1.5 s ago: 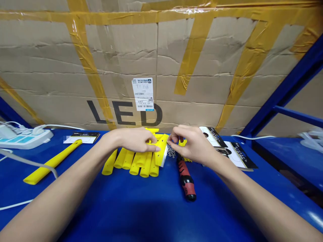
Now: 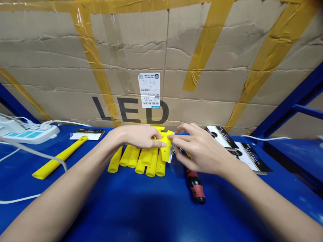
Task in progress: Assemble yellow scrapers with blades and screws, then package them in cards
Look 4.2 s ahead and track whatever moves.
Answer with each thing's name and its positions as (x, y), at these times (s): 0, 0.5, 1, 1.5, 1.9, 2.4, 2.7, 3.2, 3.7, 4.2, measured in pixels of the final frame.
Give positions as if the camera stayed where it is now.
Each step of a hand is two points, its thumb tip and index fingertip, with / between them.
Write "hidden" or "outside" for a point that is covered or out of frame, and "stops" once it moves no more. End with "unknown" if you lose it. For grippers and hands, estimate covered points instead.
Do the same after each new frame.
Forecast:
yellow scraper with blade: (163, 141) (165, 143) (165, 142) (166, 142) (165, 140) (163, 139) (163, 139) (163, 137) (162, 135) (170, 140)
left hand: (166, 145)/(153, 148) (168, 147)/(158, 149) (169, 146)/(159, 149) (168, 147)/(156, 149) (168, 146)/(155, 149) (165, 144)/(153, 146) (166, 144)/(153, 147) (166, 144)/(152, 146) (164, 144)/(150, 145) (174, 144)/(161, 147)
right hand: (177, 148)/(179, 151) (179, 144)/(180, 148) (181, 146)/(182, 151) (182, 141)/(181, 144) (184, 140)/(186, 144) (185, 155)/(184, 156) (186, 155)/(183, 157) (172, 146)/(175, 154) (172, 156)/(176, 162) (173, 143)/(174, 145)

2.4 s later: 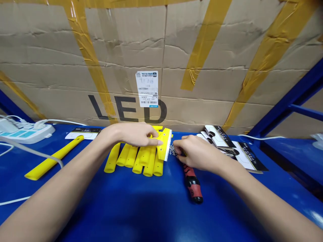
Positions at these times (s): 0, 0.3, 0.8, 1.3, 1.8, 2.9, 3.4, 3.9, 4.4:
yellow scraper with blade: (160, 138) (160, 138) (160, 136) (160, 134) (167, 139) (169, 135) (142, 151) stops
left hand: (163, 144)/(150, 146) (164, 144)/(150, 146) (163, 144)/(150, 145) (161, 143)/(147, 144) (172, 143)/(158, 147) unknown
right hand: (183, 154)/(182, 155) (183, 154)/(181, 157) (169, 145)/(172, 154) (169, 156)/(173, 162) (171, 143)/(171, 144) (176, 132)/(179, 138) (181, 151)/(176, 152) (182, 153)/(178, 155) (180, 145)/(182, 143)

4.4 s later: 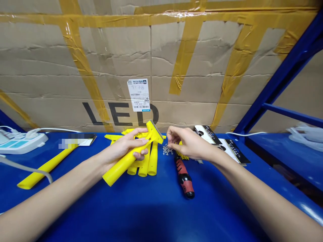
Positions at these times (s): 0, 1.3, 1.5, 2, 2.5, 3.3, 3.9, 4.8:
yellow scraper with blade: (135, 153) (131, 150) (131, 151) (130, 151) (135, 158) (135, 161) (133, 161) (129, 162)
red and black screwdriver: (183, 171) (183, 171) (183, 171) (183, 171) (183, 171) (183, 171) (183, 171) (187, 138)
left hand: (148, 141)/(148, 131) (144, 140)/(148, 129) (145, 140)/(149, 131) (146, 141)/(147, 130) (152, 145)/(152, 138) (153, 151)/(155, 143) (151, 146)/(151, 136) (145, 145)/(144, 136)
right hand: (171, 144)/(171, 142) (168, 147)/(169, 147) (170, 154)/(169, 155) (172, 154)/(170, 155) (165, 136)/(169, 138) (159, 139)/(164, 126) (171, 147)/(183, 148) (192, 142)/(191, 136)

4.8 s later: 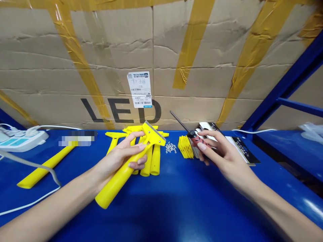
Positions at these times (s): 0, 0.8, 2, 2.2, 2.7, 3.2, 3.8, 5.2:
yellow scraper with blade: (131, 163) (128, 161) (134, 170) (133, 166) (137, 169) (134, 169) (136, 170) (138, 171)
red and black screwdriver: (194, 138) (196, 149) (194, 147) (195, 144) stops
left hand: (148, 145)/(147, 135) (149, 144)/(142, 135) (154, 146)/(145, 137) (155, 147)/(145, 136) (158, 148)/(147, 137) (156, 148)/(145, 139) (159, 148)/(147, 137) (158, 148)/(147, 138)
right hand: (199, 142)/(198, 136) (199, 152)/(198, 145) (214, 135)/(210, 141) (212, 142)/(210, 140) (219, 134)/(213, 140) (213, 143)/(209, 139) (218, 137)/(212, 136) (217, 136)/(212, 139)

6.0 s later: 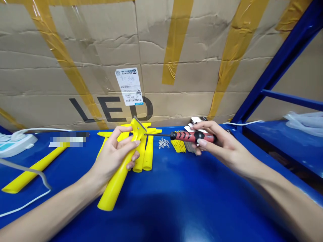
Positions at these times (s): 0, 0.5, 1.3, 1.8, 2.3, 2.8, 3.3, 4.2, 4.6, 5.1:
yellow scraper with blade: (125, 162) (127, 167) (127, 167) (128, 170) (127, 171) (126, 170) (129, 171) stops
red and black screwdriver: (182, 136) (183, 137) (189, 136) (188, 136) (188, 136) (186, 134) stops
left hand: (146, 142)/(134, 133) (148, 144)/(136, 134) (148, 142)/(137, 135) (148, 145)/(140, 138) (147, 145)/(139, 139) (148, 144)/(137, 137) (148, 144)/(137, 136) (150, 146)/(135, 138) stops
right hand: (198, 135)/(194, 130) (202, 128)/(199, 132) (199, 133)/(200, 132) (200, 135)/(201, 131) (198, 134)/(199, 131) (195, 139)/(199, 135) (208, 124)/(203, 128) (206, 126)/(203, 129) (207, 125)/(203, 129) (206, 129)/(203, 129)

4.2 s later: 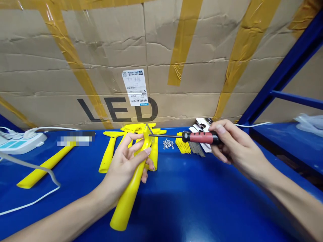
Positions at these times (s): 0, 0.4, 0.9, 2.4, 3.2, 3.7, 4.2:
right hand: (213, 128)/(210, 131) (215, 127)/(210, 131) (213, 131)/(210, 130) (209, 134)/(206, 131) (212, 128)/(207, 135) (210, 135)/(206, 133) (202, 141)/(201, 136)

